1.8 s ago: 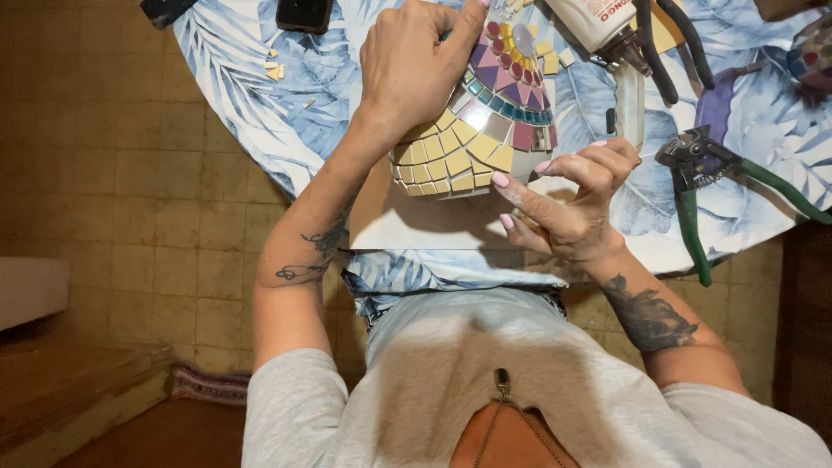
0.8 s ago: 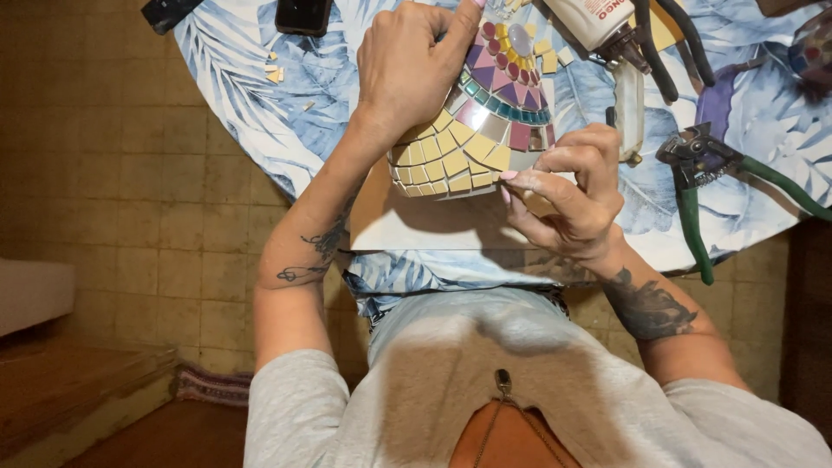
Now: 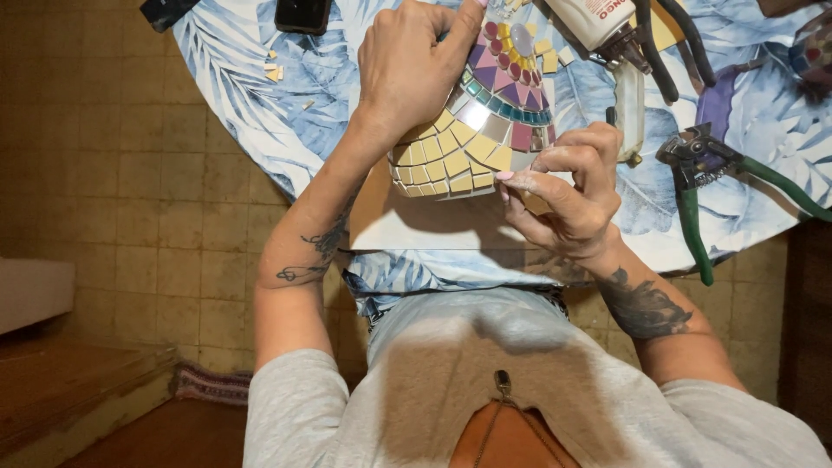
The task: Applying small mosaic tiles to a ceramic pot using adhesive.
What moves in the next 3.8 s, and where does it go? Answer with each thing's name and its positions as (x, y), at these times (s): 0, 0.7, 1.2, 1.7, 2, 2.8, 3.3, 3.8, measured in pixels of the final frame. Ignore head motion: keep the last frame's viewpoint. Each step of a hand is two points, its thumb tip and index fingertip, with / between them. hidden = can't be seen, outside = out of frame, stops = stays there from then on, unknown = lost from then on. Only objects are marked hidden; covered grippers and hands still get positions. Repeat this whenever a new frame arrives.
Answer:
right hand: (503, 184)/(506, 172) (506, 184)/(517, 170) (511, 216)/(508, 183) (511, 212)/(497, 176) (513, 209)/(506, 179) (522, 225)/(517, 191) (512, 210)/(505, 191) (514, 210)/(503, 186)

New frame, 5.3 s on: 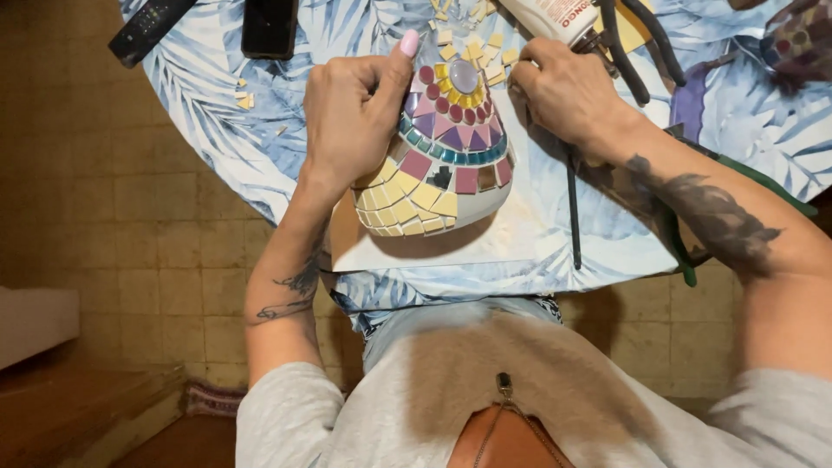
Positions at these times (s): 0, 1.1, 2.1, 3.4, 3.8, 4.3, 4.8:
small yellow square tile: hidden (462, 204) (465, 203) (468, 207) (547, 119) (545, 115) (541, 110)
small yellow square tile: (517, 69) (517, 69) (517, 69) (517, 69) (517, 69) (515, 65) (523, 158)
right hand: (526, 76)/(525, 66) (465, 209)/(483, 189) (477, 210)/(481, 203) (473, 213)/(485, 199) (551, 123)/(564, 114) (526, 76)/(528, 65) (532, 161)/(535, 153)

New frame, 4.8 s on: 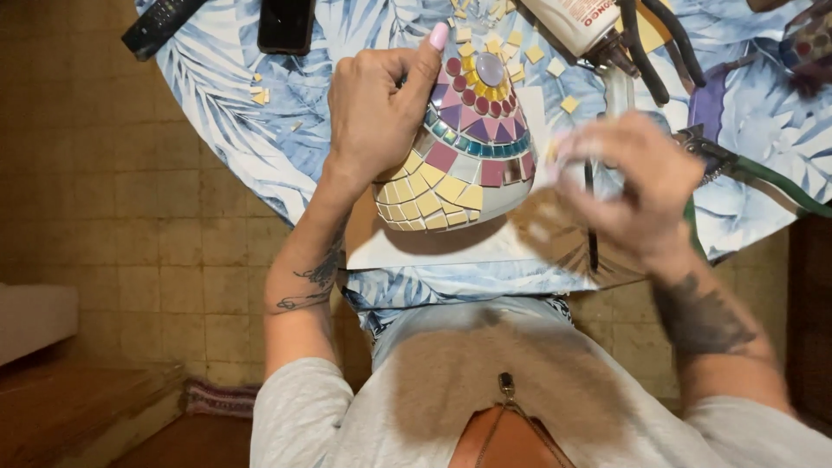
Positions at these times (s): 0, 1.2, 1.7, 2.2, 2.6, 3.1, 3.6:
small yellow square tile: (551, 152) (496, 198) stops
right hand: (557, 156)/(562, 148) (493, 209)/(525, 200) stops

